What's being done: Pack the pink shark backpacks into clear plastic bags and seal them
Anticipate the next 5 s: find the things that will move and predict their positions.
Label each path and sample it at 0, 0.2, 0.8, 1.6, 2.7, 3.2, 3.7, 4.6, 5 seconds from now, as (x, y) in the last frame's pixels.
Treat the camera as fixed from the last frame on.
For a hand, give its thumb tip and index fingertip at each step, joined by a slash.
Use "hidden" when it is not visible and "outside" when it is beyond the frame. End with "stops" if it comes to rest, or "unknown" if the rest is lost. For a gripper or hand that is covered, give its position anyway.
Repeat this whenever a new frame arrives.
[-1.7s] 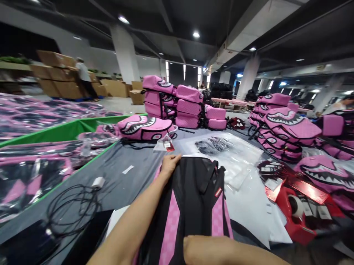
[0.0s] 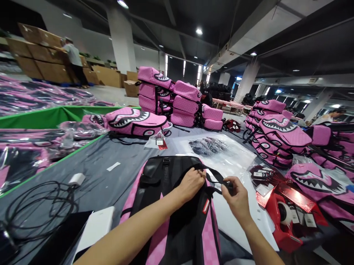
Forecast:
pink shark backpack: (169, 210) (171, 213) (174, 215) (173, 210) (177, 220) (176, 208) (174, 205) (176, 204) (179, 213)
right hand: (221, 187)/(223, 188) (220, 177)/(225, 180) (215, 158)/(218, 159) (186, 167)/(188, 159) (182, 168)/(186, 166) (177, 201)/(174, 188) (180, 196)/(176, 187) outside/(171, 259) (153, 212)/(152, 208)

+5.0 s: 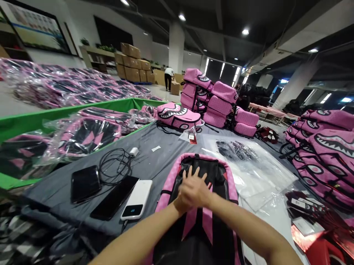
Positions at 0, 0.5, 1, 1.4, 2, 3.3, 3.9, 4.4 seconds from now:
pink shark backpack: (199, 210) (201, 207) (207, 206) (207, 207) (199, 206) (193, 212) (193, 203) (195, 207)
left hand: (201, 192)/(197, 185) (205, 192)/(202, 178) (205, 191)/(203, 178) (204, 191)/(202, 179) (204, 189)/(201, 177) (210, 191)/(209, 178) (210, 193)/(209, 178) (211, 195)/(211, 179)
right hand: (179, 199)/(178, 195) (193, 162)/(192, 160) (194, 165)/(190, 161) (193, 161)/(192, 161) (190, 161)/(191, 161) (218, 180)/(217, 165) (213, 166)/(214, 162) (206, 154)/(204, 154)

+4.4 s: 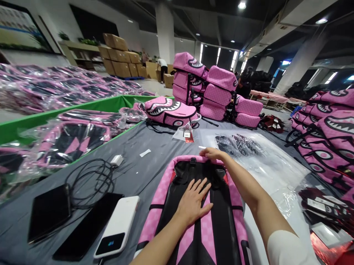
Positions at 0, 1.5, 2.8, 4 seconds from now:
pink shark backpack: (196, 212) (194, 229) stops
clear plastic bag: hidden (238, 220) (231, 237) (210, 130)
left hand: (213, 204)/(212, 184) (193, 193)/(197, 200) (200, 216)/(204, 209) (172, 126)/(173, 134)
right hand: (205, 153)/(202, 153) (279, 240)/(268, 237) outside/(240, 252) unknown

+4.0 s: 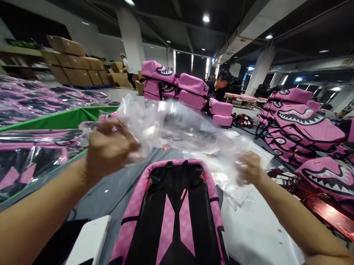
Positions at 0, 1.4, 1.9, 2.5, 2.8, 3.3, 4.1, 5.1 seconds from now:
clear plastic bag: (183, 132) hidden hidden (168, 217) (171, 209) stops
translucent tag sleeve: hidden hidden hidden outside outside (218, 256) outside outside

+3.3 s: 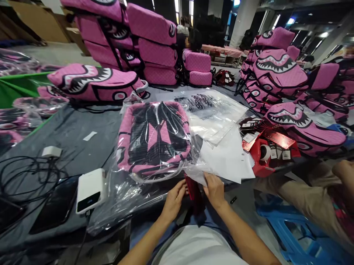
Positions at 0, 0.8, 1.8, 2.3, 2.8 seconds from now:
red hang tag: (194, 193) (199, 200) (214, 199) hidden hidden
translucent tag sleeve: (198, 175) (201, 186) (215, 193) (208, 198) (204, 202)
left hand: (186, 186)/(191, 179) (193, 187)/(196, 187) (204, 186)/(204, 187) (205, 188)/(207, 187) (204, 197)/(210, 195)
right hand: (206, 182)/(203, 173) (206, 198)/(209, 189) (215, 197)/(214, 192) (221, 210)/(214, 203) (221, 194)/(220, 183)

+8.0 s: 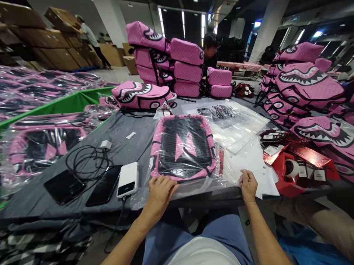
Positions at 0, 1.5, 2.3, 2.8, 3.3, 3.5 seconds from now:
right hand: (244, 170)/(240, 171) (301, 176)/(298, 183) (302, 190)/(306, 202) (216, 175)/(224, 176) (201, 166)/(203, 160) (200, 182)/(194, 171)

